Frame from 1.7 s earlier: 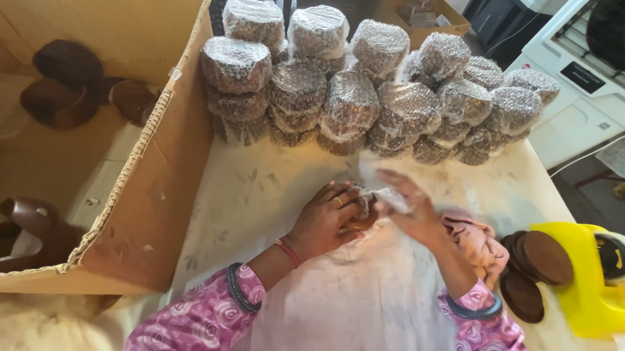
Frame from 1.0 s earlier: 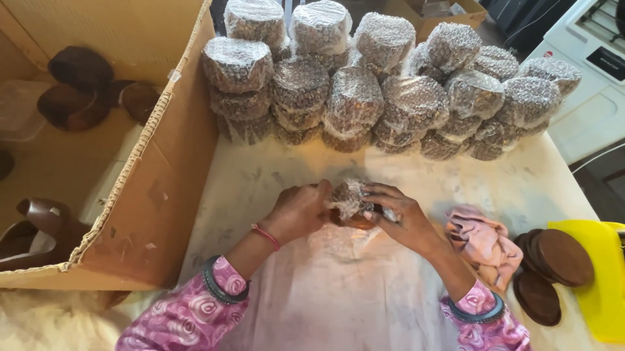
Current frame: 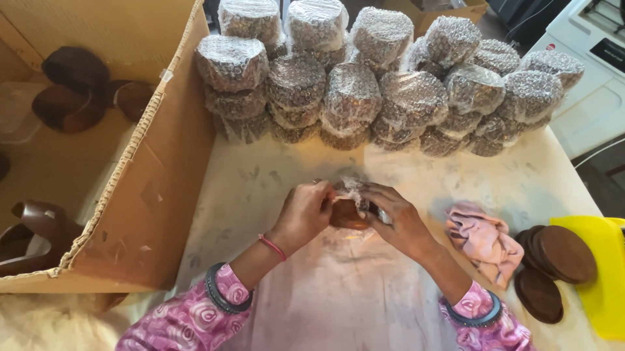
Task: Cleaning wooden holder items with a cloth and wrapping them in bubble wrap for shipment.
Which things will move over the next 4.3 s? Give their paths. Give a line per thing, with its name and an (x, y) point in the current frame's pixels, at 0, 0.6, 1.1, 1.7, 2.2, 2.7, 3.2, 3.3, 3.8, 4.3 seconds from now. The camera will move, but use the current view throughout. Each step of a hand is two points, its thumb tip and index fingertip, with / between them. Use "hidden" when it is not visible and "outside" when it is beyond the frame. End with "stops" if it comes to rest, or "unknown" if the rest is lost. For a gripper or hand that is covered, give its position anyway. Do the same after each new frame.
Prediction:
left hand: (329, 201)/(330, 198) (323, 248)/(298, 237) (344, 199)/(342, 214) (316, 225)/(315, 206) (327, 213)/(328, 207) (339, 214)/(338, 204) (349, 227)/(342, 219) (346, 218)/(340, 214) (348, 206)/(340, 199) (352, 214)/(347, 181)
right hand: (364, 216)/(360, 195) (369, 221)/(352, 207) (361, 224)/(353, 207) (356, 211)/(359, 209) (357, 212)/(359, 207) (364, 213)/(364, 208) (366, 214)/(364, 205) (365, 213)/(365, 206) (366, 216)/(360, 195) (366, 220)/(357, 200)

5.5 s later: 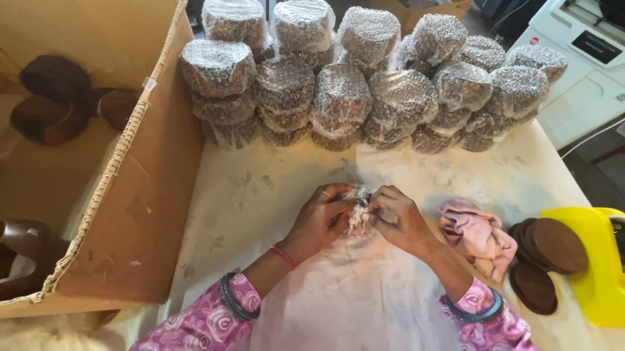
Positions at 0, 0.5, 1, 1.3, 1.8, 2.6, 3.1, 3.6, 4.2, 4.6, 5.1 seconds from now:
wooden holder in bubble wrap: (355, 211) (358, 210) (359, 212) (358, 214) (357, 215) (353, 218) (348, 204) (342, 207) (337, 210) (339, 210) (346, 211)
left hand: (347, 215)/(355, 204) (357, 220)/(356, 204) (346, 218)/(354, 205) (348, 220)/(356, 210) (349, 220)/(356, 210) (347, 221)/(355, 206) (344, 210)/(336, 180) (331, 206)/(339, 184) (332, 205)/(341, 182) (332, 202)/(338, 185) (330, 203)/(342, 191)
right hand: (368, 219)/(372, 213) (378, 198)/(381, 197) (387, 211)/(383, 202) (406, 205)/(392, 185) (389, 239)/(383, 233) (374, 231)/(375, 215) (362, 224)/(367, 192) (349, 226)/(351, 196) (350, 224)/(345, 194) (347, 225)/(344, 200) (370, 241)/(374, 222)

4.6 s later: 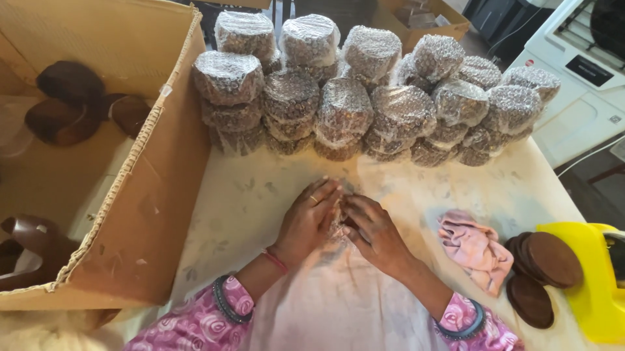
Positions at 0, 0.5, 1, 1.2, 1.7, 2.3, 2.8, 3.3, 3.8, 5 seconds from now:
wooden holder in bubble wrap: (339, 216) (346, 217) (345, 216) (343, 215) (345, 216) (343, 216) (342, 217) (348, 213) (349, 216) (351, 211)
left hand: (333, 209)/(338, 193) (331, 210)/(343, 198) (332, 210)/(344, 198) (332, 211)/(344, 200) (332, 211)/(343, 200) (331, 211)/(343, 200) (333, 214)/(341, 202) (346, 222)/(342, 200) stops
right hand: (347, 232)/(345, 207) (369, 247)/(373, 228) (353, 196)/(355, 188) (362, 225)/(357, 194) (356, 203)/(358, 195) (379, 228)/(371, 214) (348, 221)/(348, 213) (385, 177)/(383, 168) (384, 208)/(381, 200) (364, 215)/(370, 213)

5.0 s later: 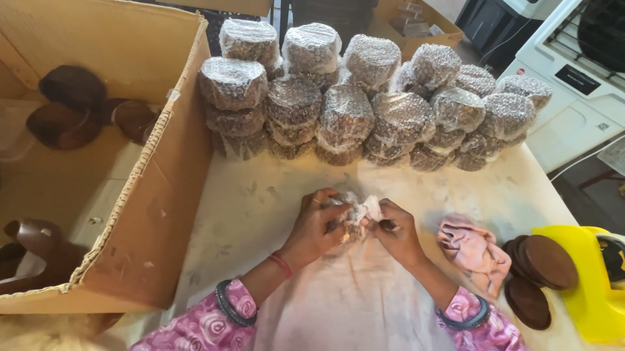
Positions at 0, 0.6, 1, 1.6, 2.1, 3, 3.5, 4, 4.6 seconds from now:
left hand: (343, 230)/(348, 205) (348, 230)/(342, 194) (348, 230)/(345, 208) (338, 220)/(343, 209) (345, 220)/(341, 211) (350, 230)/(344, 220) (349, 228)/(348, 207) (350, 228)/(352, 211) (343, 223)/(347, 215)
right hand: (364, 222)/(370, 220) (361, 226)/(363, 216) (360, 223)/(362, 215) (357, 222)/(354, 211) (358, 221)/(358, 211) (373, 224)/(373, 203) (371, 221)/(370, 209) (367, 216)/(368, 196) (366, 215)/(365, 195)

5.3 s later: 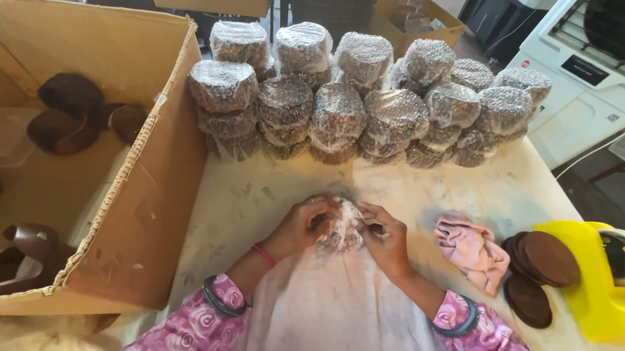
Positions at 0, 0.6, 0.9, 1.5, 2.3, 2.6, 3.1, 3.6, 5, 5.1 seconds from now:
left hand: (329, 222)/(338, 212) (345, 231)/(340, 219) (336, 226)/(338, 219) (337, 220)/(336, 216) (337, 218)/(329, 193) (333, 216)/(330, 196) (328, 217)/(337, 210) (332, 216)/(319, 202) (342, 224)/(322, 190) (342, 231)/(324, 196)
right hand: (356, 221)/(359, 204) (356, 221)/(356, 203) (359, 216)/(356, 202) (357, 208)/(354, 201) (353, 210)/(354, 197) (351, 217)/(353, 204) (368, 203)/(363, 192) (347, 216)/(348, 203) (351, 212)/(349, 198) (351, 212)/(350, 198)

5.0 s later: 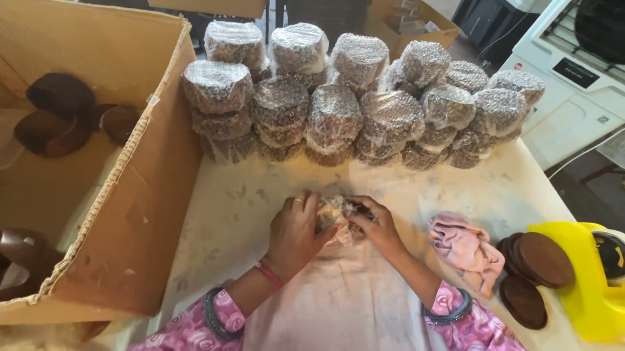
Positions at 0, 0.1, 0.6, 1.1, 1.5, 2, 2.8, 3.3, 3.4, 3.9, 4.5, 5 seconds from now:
left hand: (339, 227)/(319, 192) (340, 233)/(321, 198) (335, 231)/(326, 188) (335, 223)/(333, 203) (334, 219)/(332, 202) (333, 218)/(331, 200) (327, 221)/(326, 202) stops
right hand: (349, 214)/(347, 200) (349, 214)/(347, 200) (352, 213)/(356, 199) (360, 205)/(352, 200) (351, 205)/(350, 196) (414, 222)/(408, 216) outside outside outside outside outside outside

